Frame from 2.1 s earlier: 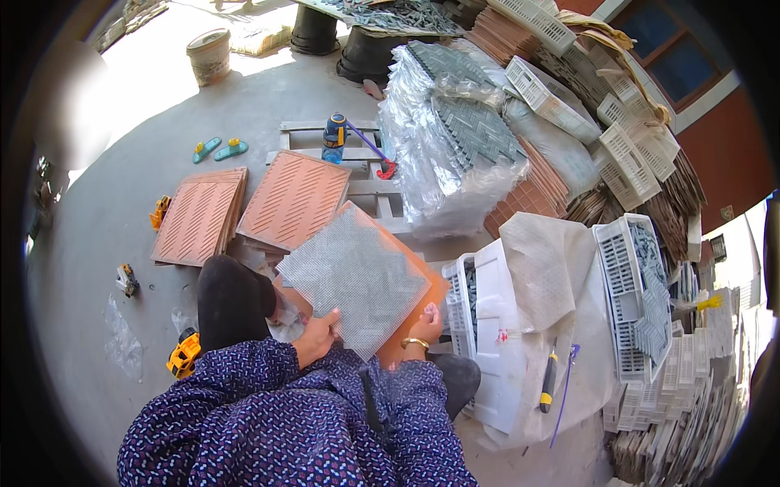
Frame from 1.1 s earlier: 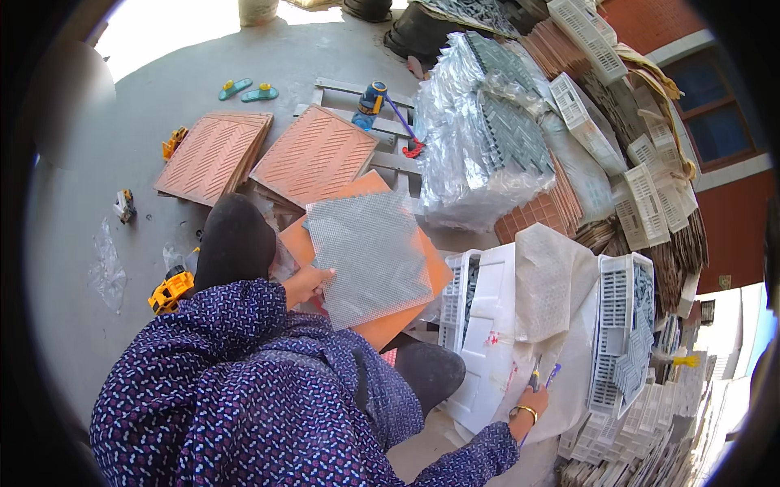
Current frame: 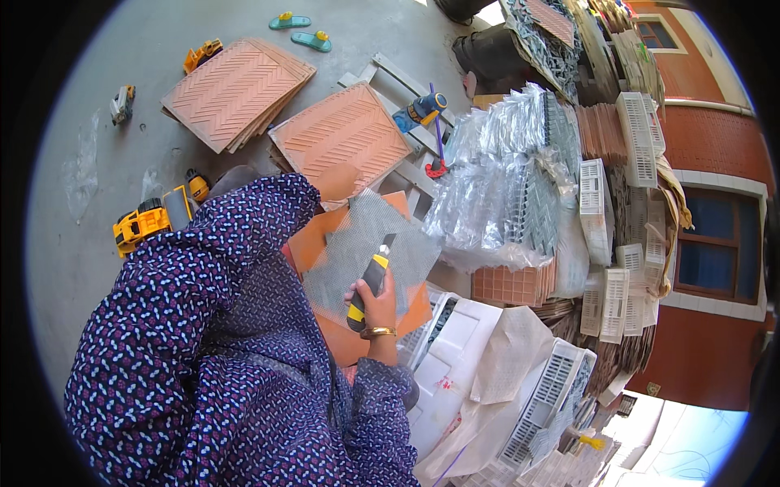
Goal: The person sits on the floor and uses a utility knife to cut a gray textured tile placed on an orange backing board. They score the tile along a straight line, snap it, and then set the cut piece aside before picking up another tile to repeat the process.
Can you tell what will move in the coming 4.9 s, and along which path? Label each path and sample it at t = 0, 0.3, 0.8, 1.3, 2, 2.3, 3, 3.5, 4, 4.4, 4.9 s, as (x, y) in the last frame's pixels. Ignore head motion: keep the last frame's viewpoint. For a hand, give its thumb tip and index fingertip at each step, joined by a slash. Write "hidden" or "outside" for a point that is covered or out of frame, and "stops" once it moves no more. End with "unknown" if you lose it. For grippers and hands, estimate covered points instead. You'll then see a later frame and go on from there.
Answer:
yellow and black utility knife: (370, 282) (371, 277) (370, 236) (370, 236) (351, 237) (344, 238) (394, 267) (396, 280) (375, 281) (368, 245) (366, 256)
gray mesh-backed mosaic tile sheet: (369, 259) (369, 263) (367, 262) (367, 268) (369, 265) (369, 263) (367, 266) (366, 266) (361, 281) stops
left hand: (354, 183)/(354, 182) (364, 191)/(366, 192) (366, 191)/(366, 191) (367, 192)/(366, 192) (361, 192)/(362, 191) (359, 189)/(359, 187) (310, 170)/(309, 171) (335, 219)/(330, 217) (355, 225)/(351, 225) stops
right hand: (358, 280)/(374, 268) (365, 259)/(369, 251) (373, 224)/(386, 205) (374, 222)/(381, 204) (358, 224)/(366, 207) (354, 226)/(361, 208) (393, 278)/(408, 265) (396, 294)/(411, 283) (375, 295)/(390, 276) (376, 257)/(377, 231) (371, 268)/(374, 243)

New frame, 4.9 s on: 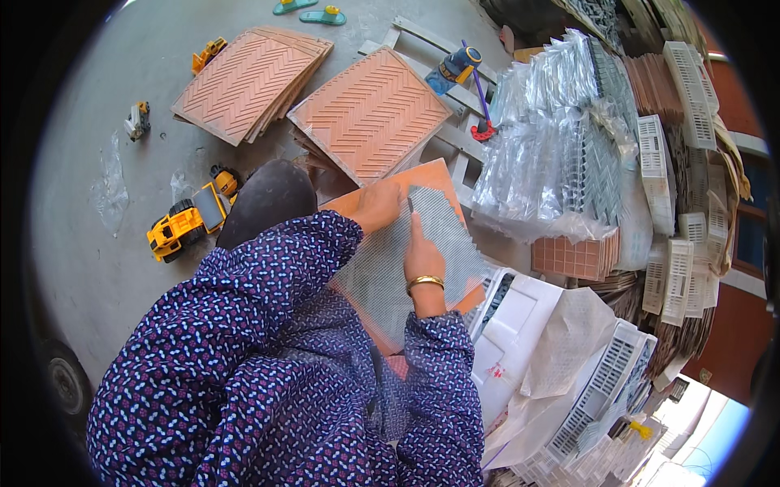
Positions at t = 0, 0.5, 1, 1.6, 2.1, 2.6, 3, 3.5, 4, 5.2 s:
yellow and black utility knife: (412, 229) (411, 238) (406, 242) (385, 242) (370, 247) (386, 277) (382, 241) (384, 231) (381, 254) (354, 254)
left hand: (399, 200)/(393, 201) (399, 200)/(396, 202) (398, 206)/(398, 205) (397, 201)/(398, 196) (395, 201)/(393, 199) (341, 161)/(338, 158) (324, 192)/(323, 181) (370, 222)/(367, 222) (372, 224)/(367, 225) (366, 223)/(365, 221)
right hand: (415, 242)/(418, 215) (413, 253)/(417, 225) (408, 252)/(416, 225) (387, 239)/(400, 217) (372, 243)/(385, 221) (388, 268)/(404, 246) (380, 254)/(393, 227) (385, 249)/(389, 222) (381, 270)/(388, 243) (355, 260)/(365, 237)

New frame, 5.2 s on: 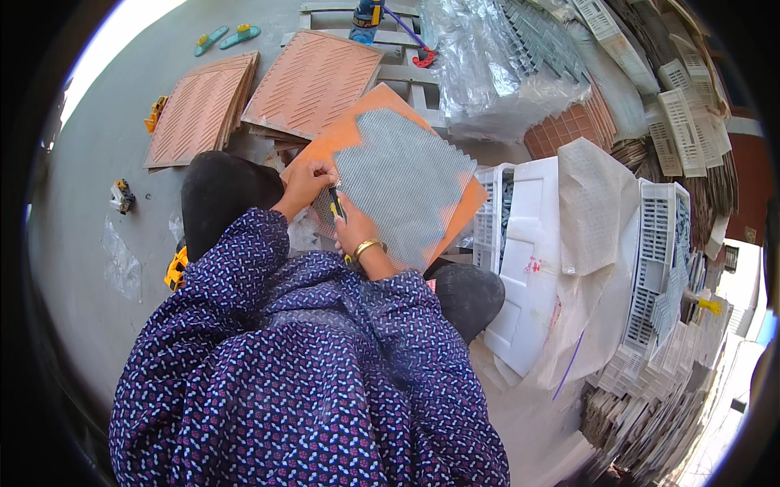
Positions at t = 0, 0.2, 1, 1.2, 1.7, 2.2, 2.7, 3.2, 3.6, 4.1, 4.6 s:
yellow and black utility knife: (338, 213) (332, 215) (375, 212) (400, 197) (400, 203) (348, 153) (346, 164) (342, 175) (349, 190) (471, 173) (453, 222)
gray mesh-backed mosaic tile sheet: (395, 192) (396, 194) (389, 184) (393, 181) (400, 175) (405, 173) (406, 172) (404, 174) (403, 173) (402, 177) (376, 204)
left hand: (335, 178)/(334, 177) (338, 177)/(336, 176) (287, 210)/(286, 210) (317, 201)/(311, 204) (325, 153)/(323, 153) (334, 142)/(330, 141) (334, 144)/(332, 143) (336, 140)/(331, 139) (329, 139)/(329, 137) (328, 159)/(325, 160) (345, 125)/(342, 128)
right hand: (339, 218)/(341, 192) (335, 223)/(337, 197) (373, 207)/(386, 181) (398, 201)/(410, 176) (399, 205)/(413, 178) (350, 164)/(354, 136) (346, 174)/(352, 149) (343, 190)/(348, 163) (347, 197)/(356, 169) (462, 185)/(477, 170) (443, 231)/(453, 218)

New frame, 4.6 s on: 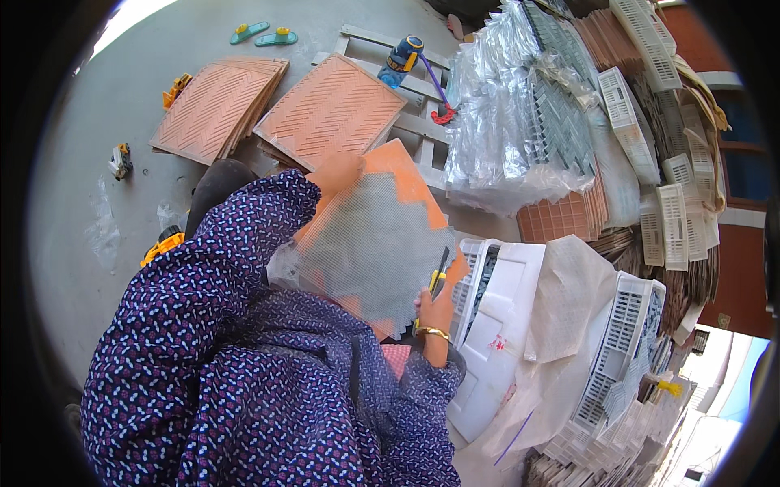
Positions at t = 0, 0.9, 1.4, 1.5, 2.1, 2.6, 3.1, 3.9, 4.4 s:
yellow and black utility knife: (435, 284) (368, 205) (361, 208) (361, 207) (357, 195) (350, 236) (344, 221) (338, 230) (338, 232)
gray mesh-backed mosaic tile sheet: (369, 252) (363, 257) (368, 250) (369, 250) (376, 244) (378, 245) (377, 241) (381, 241) (384, 241)
left hand: (359, 170)/(355, 171) (359, 181)/(356, 180) (348, 177)/(349, 177) (350, 177)/(352, 177) (352, 171)/(353, 170) (350, 176)/(345, 167) (338, 192)/(337, 186) (329, 203)/(327, 198) (327, 218)/(322, 213)
right hand: (424, 290)/(436, 280) (370, 210)/(373, 181) (362, 224)/(366, 196) (362, 221)/(366, 195) (359, 207)/(363, 180) (350, 246)/(355, 217) (347, 237)/(348, 209) (340, 244)/(340, 216) (342, 250)/(345, 221)

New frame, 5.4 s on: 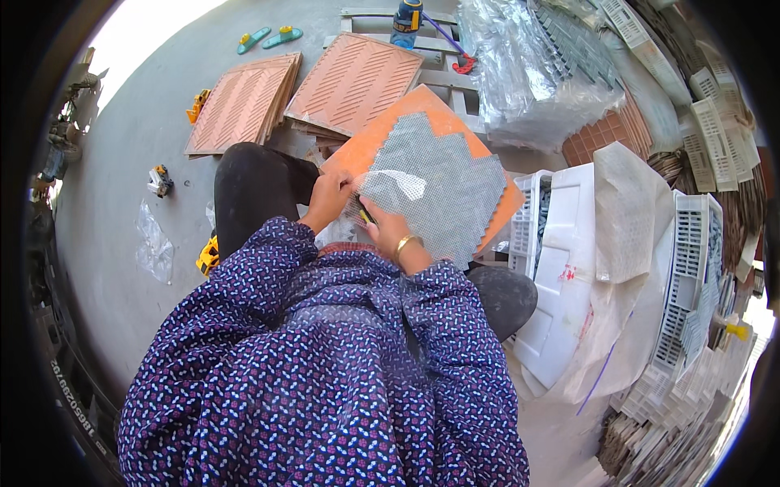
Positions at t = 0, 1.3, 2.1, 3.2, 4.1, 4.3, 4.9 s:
yellow and black utility knife: (364, 214) (400, 230) (475, 169) (410, 159) (399, 143) (395, 140) (408, 170)
gray mesh-backed mosaic tile sheet: (428, 195) (428, 192) (417, 196) (406, 221) (400, 220) stops
orange backing board: (423, 184) (423, 184) (408, 186) (398, 187) stops
left hand: (352, 186)/(349, 184) (328, 212)/(327, 209) (341, 199)/(336, 198) (383, 124)/(382, 125) (382, 133)/(381, 134) stops
right hand: (372, 222)/(365, 194) (404, 244)/(402, 211) (474, 183)/(485, 162) (408, 165)/(419, 136) (407, 162)/(404, 133) (407, 166)/(404, 137) (413, 184)/(412, 152)

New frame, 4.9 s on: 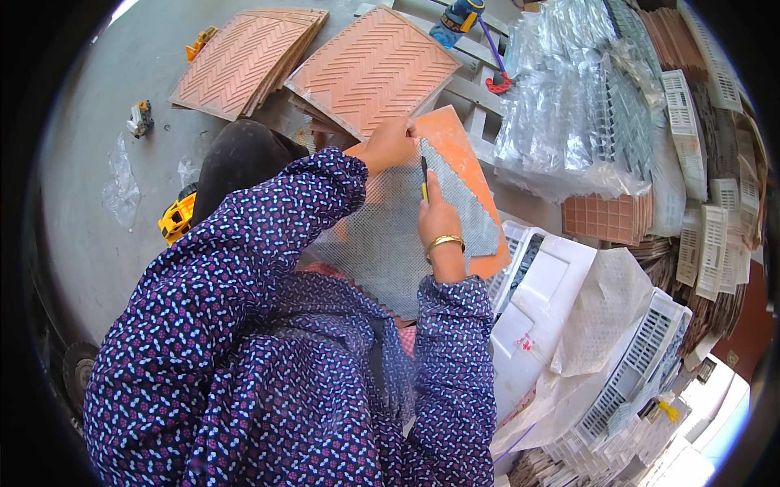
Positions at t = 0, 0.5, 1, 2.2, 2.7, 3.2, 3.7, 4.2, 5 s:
yellow and black utility knife: (424, 189) (433, 204) (425, 202) (403, 230) (403, 182) (404, 189) (404, 199) (406, 213) (405, 215)
gray mesh-backed mosaic tile sheet: (401, 229) (394, 234) (405, 229) (413, 219) (421, 218) (424, 218) (424, 219) (423, 217) (417, 219)
left hand: (416, 140)/(411, 140) (420, 156)/(421, 152) (416, 158)/(417, 155) (370, 152)/(375, 146) (389, 168)/(391, 169) (392, 169)/(390, 171) (392, 168)/(391, 171) (391, 169)/(392, 170) (391, 183)/(392, 180)
right hand: (425, 204)/(434, 172) (431, 199)/(434, 189) (419, 197)/(423, 194) (398, 220)/(402, 221) (401, 197)/(413, 193) (401, 202)/(413, 200) (401, 214)/(413, 212) (402, 226)/(414, 222) (401, 220)/(405, 219)

